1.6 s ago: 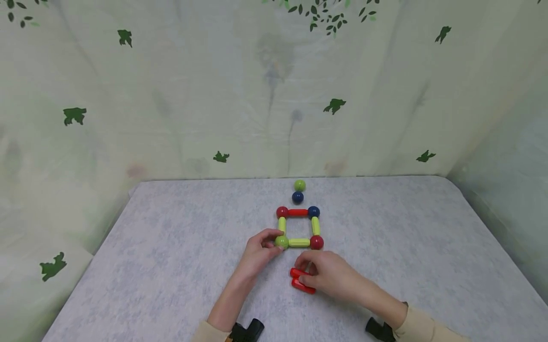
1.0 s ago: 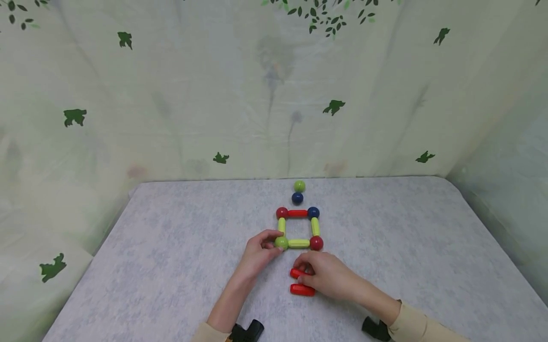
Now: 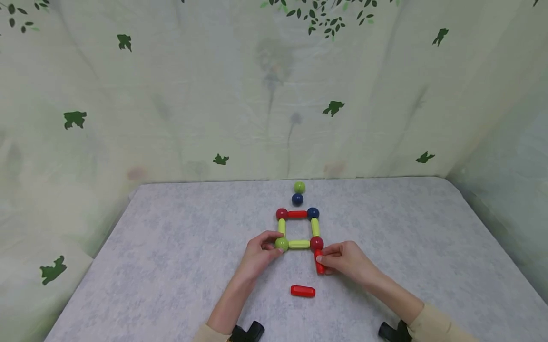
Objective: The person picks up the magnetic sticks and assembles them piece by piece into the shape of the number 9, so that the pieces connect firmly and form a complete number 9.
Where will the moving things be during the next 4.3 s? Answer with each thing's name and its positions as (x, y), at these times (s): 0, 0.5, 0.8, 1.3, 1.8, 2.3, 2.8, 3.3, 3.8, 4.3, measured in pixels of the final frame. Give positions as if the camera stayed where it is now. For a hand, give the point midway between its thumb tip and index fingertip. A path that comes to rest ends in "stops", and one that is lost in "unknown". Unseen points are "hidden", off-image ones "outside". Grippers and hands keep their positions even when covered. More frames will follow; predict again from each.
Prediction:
blue magnetic ball: (297, 199) (297, 199) (297, 199) (297, 199) (297, 199) (305, 192) (317, 210) (322, 255) (325, 279) (321, 281)
right hand: (310, 258) (316, 246) (311, 219) (295, 197) (287, 199) (294, 193) (307, 211) (312, 255) (314, 283) (309, 283)

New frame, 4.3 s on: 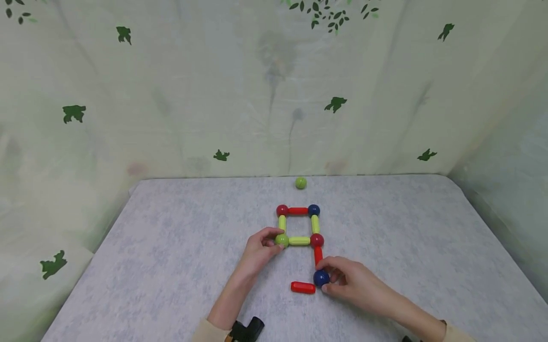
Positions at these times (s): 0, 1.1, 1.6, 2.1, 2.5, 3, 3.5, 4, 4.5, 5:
left hand: (275, 239) (296, 277) (295, 285) (293, 282) (294, 280) (289, 250) (287, 205) (284, 190) (289, 183) (294, 185)

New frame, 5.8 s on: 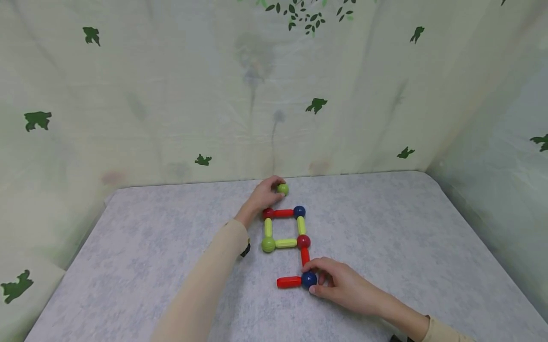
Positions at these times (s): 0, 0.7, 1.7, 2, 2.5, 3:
green magnetic ball: (283, 189) (269, 192) (242, 237) (247, 267) (260, 285) hidden
left hand: (276, 189) (262, 191) (239, 237) (244, 266) (257, 285) unknown

